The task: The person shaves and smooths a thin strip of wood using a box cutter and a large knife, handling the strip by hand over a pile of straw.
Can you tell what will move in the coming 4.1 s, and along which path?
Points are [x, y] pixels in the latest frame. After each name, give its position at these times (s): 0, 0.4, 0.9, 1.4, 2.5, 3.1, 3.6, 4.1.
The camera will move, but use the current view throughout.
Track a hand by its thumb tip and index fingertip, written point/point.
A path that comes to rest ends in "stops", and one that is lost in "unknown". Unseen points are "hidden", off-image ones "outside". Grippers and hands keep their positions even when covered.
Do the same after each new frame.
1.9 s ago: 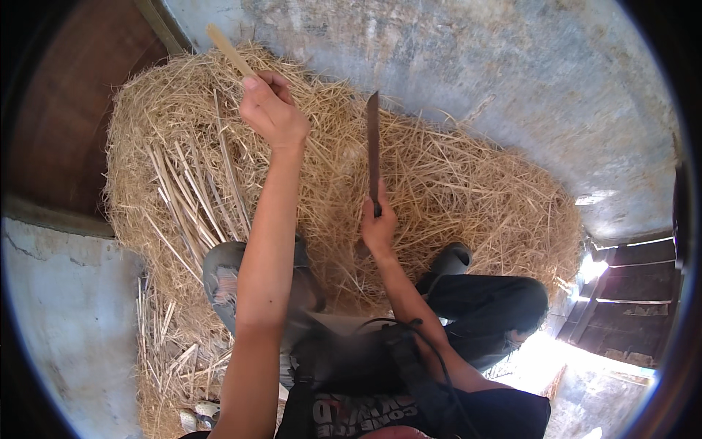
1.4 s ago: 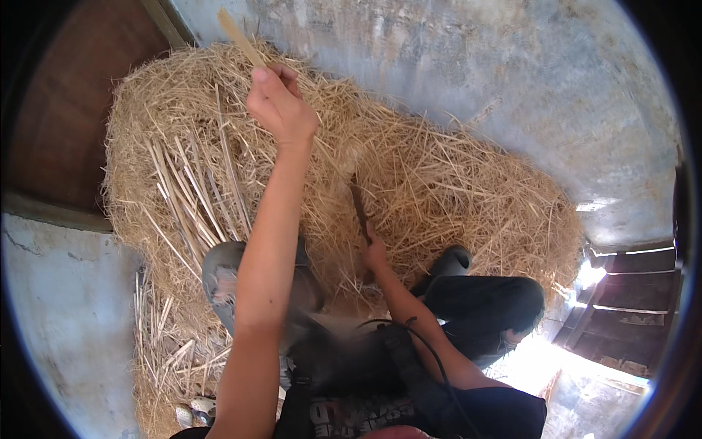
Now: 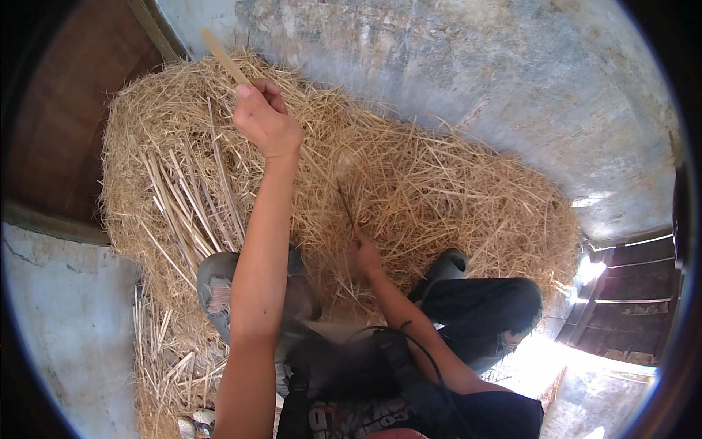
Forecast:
flat bamboo strip: [259, 97] [255, 96] [255, 91] [263, 95] [254, 99] [242, 140] [258, 132] [249, 113]
large dark machete knife: [352, 222] [386, 159] [361, 192] [353, 226] [369, 188] [357, 224] [358, 220] [351, 233]
left hand: [235, 83]/[275, 89] [233, 82]/[274, 90] [236, 82]/[275, 88] [230, 83]/[269, 86] [228, 83]/[269, 88] [142, 107]/[207, 100] [196, 101]/[248, 100] [219, 88]/[255, 94]
right hand: [353, 235]/[356, 220] [364, 201]/[381, 179] [360, 203]/[364, 189] [353, 237]/[357, 221] [357, 220]/[369, 199] [357, 242]/[363, 225] [357, 233]/[364, 217] [350, 248]/[356, 230]

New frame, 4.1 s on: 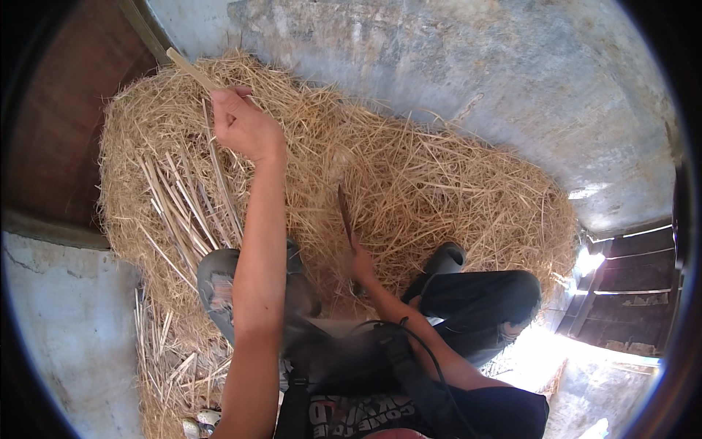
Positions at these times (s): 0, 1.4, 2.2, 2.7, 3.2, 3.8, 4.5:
flat bamboo strip: [244, 114] [275, 107] [275, 107] [271, 111] [274, 109] [262, 110] [251, 99]
large dark machete knife: [349, 230] [359, 188] [369, 180] [357, 192] [356, 216] [359, 147] [385, 148]
left hand: [214, 91]/[249, 95] [257, 53]/[269, 75] [249, 54]/[263, 76] [247, 54]/[258, 74] [248, 54]/[260, 75] [242, 65]/[266, 79] [301, 149]/[292, 137]
right hand: [348, 246]/[354, 228] [356, 210]/[364, 192] [360, 209]/[370, 188] [354, 218]/[362, 198] [355, 229]/[360, 212] [352, 192]/[370, 161] [372, 186]/[393, 159]

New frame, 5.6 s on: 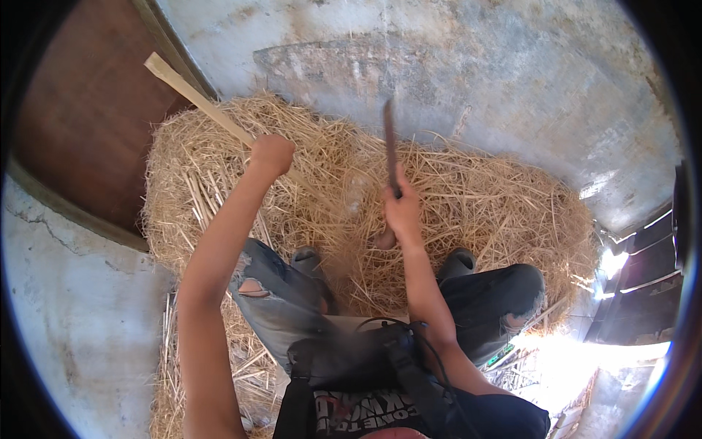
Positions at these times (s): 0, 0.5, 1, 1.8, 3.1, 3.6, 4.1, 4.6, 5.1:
flat bamboo strip: [244, 136] [279, 146] [288, 132] [289, 122] [305, 128] [300, 127] [298, 125] [302, 124] [301, 133]
large dark machete knife: [393, 170] [352, 223] [355, 223] [356, 224] [357, 234] [393, 155] [398, 163] [362, 202] [367, 241]
left hand: [280, 160]/[278, 159] [320, 172]/[316, 173] [343, 140]/[339, 127] [292, 104]/[301, 109] [301, 98]/[309, 112] [298, 98]/[303, 114] [298, 97]/[300, 117] stops
right hand: [387, 188]/[400, 165] [352, 243]/[357, 224] [357, 249]/[358, 228] [357, 247]/[361, 227] [357, 235]/[365, 215] [369, 195]/[384, 172] [385, 189]/[403, 170] [361, 220]/[369, 198] [366, 247]/[369, 231]

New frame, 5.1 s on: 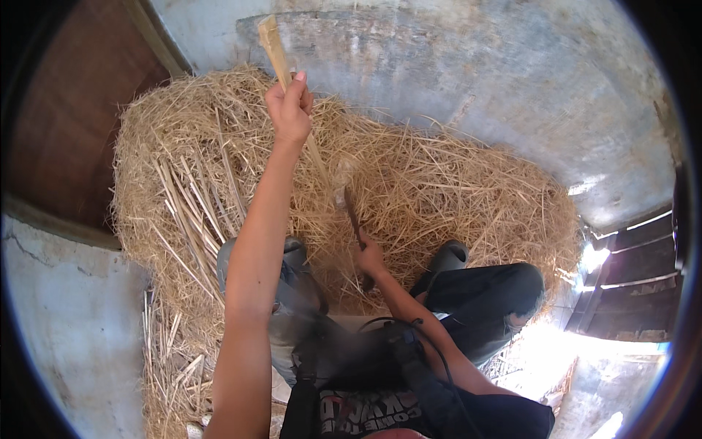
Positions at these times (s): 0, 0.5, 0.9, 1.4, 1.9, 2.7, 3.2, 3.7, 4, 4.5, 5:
flat bamboo strip: [301, 115] [295, 117] [285, 122] [284, 120] [276, 111] [298, 101] [293, 99] [290, 107] [270, 109] stops
large dark machete knife: [358, 230] [343, 223] [360, 170] [349, 206] [359, 203] [349, 207] [344, 219] [337, 221] [340, 175] [359, 219] [345, 221]
left hand: [302, 69]/[295, 98] [289, 71]/[288, 99] [273, 75]/[278, 104] [269, 76]/[279, 102] [250, 77]/[272, 91] [289, 72]/[301, 94] [280, 69]/[297, 90] [274, 73]/[291, 94] [251, 82]/[269, 101] [240, 85]/[264, 100] [263, 79]/[276, 103]
right hand: [357, 238]/[360, 219] [347, 234]/[353, 213] [350, 209]/[364, 184] [349, 230]/[357, 209] [352, 224]/[365, 203] [351, 222]/[356, 200] [350, 231]/[354, 211] [343, 235]/[350, 214] [338, 214]/[349, 188] [354, 230]/[359, 213] [347, 229]/[352, 208]

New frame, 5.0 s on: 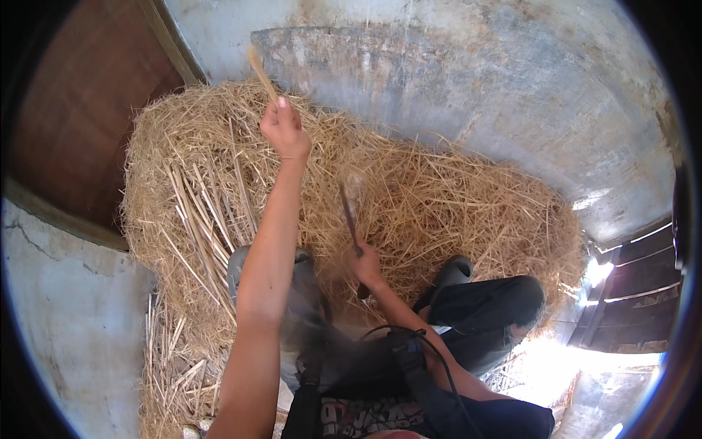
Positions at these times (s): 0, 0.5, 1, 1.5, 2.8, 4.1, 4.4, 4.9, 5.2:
flat bamboo strip: [287, 125] [302, 129] [298, 127] [297, 127] [306, 142] [296, 137] [299, 138] [315, 138] [318, 132]
large dark machete knife: [353, 235] [349, 240] [360, 223] [363, 185] [357, 236] [356, 253] [368, 206] [369, 205] [356, 242]
left hand: [280, 94]/[291, 119] [292, 96]/[301, 119] [288, 99]/[297, 118] [291, 99]/[296, 124] [284, 96]/[293, 117] [288, 100]/[290, 124] [296, 101]/[296, 126] [330, 102]/[310, 126] [334, 96]/[313, 118]
right hand: [355, 243]/[361, 223] [352, 246]/[358, 227] [355, 238]/[366, 218] [352, 226]/[368, 202] [358, 250]/[368, 234] [352, 268]/[362, 250] [355, 241]/[369, 219] [361, 233]/[373, 213] [353, 254]/[362, 237]

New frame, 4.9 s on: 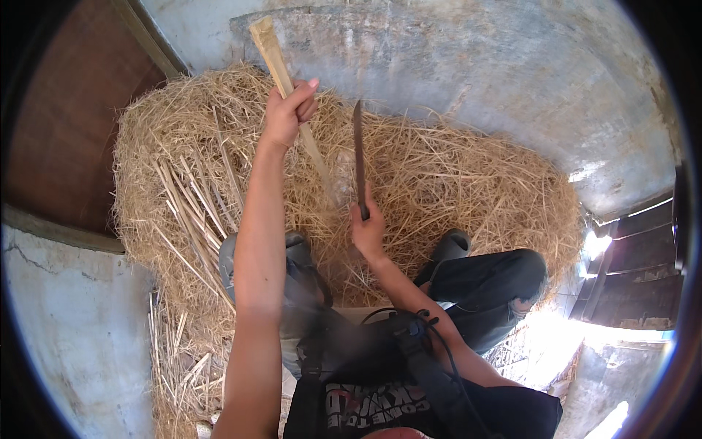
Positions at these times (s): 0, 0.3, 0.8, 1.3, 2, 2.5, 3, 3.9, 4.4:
flat bamboo strip: [298, 115] [301, 109] [301, 117] [271, 134] [262, 135] [272, 139] [266, 136] [255, 144] [255, 140]
large dark machete knife: [361, 181] [351, 220] [342, 219] [353, 185] [338, 224] [362, 178] [365, 187] [326, 219] [307, 198]
left hand: [312, 78]/[293, 104] [316, 71]/[296, 95] [314, 77]/[293, 98] [260, 85]/[243, 108] [246, 89]/[233, 108] [249, 98]/[243, 110] [249, 100]/[244, 109] [231, 105]/[225, 124] [232, 104]/[230, 124]
right hand: [355, 210]/[365, 189] [349, 232]/[356, 215] [345, 235]/[353, 218] [343, 223]/[355, 200] [341, 233]/[349, 213] [352, 215]/[366, 193] [361, 209]/[368, 192] [333, 225]/[330, 230] [322, 212]/[318, 210]

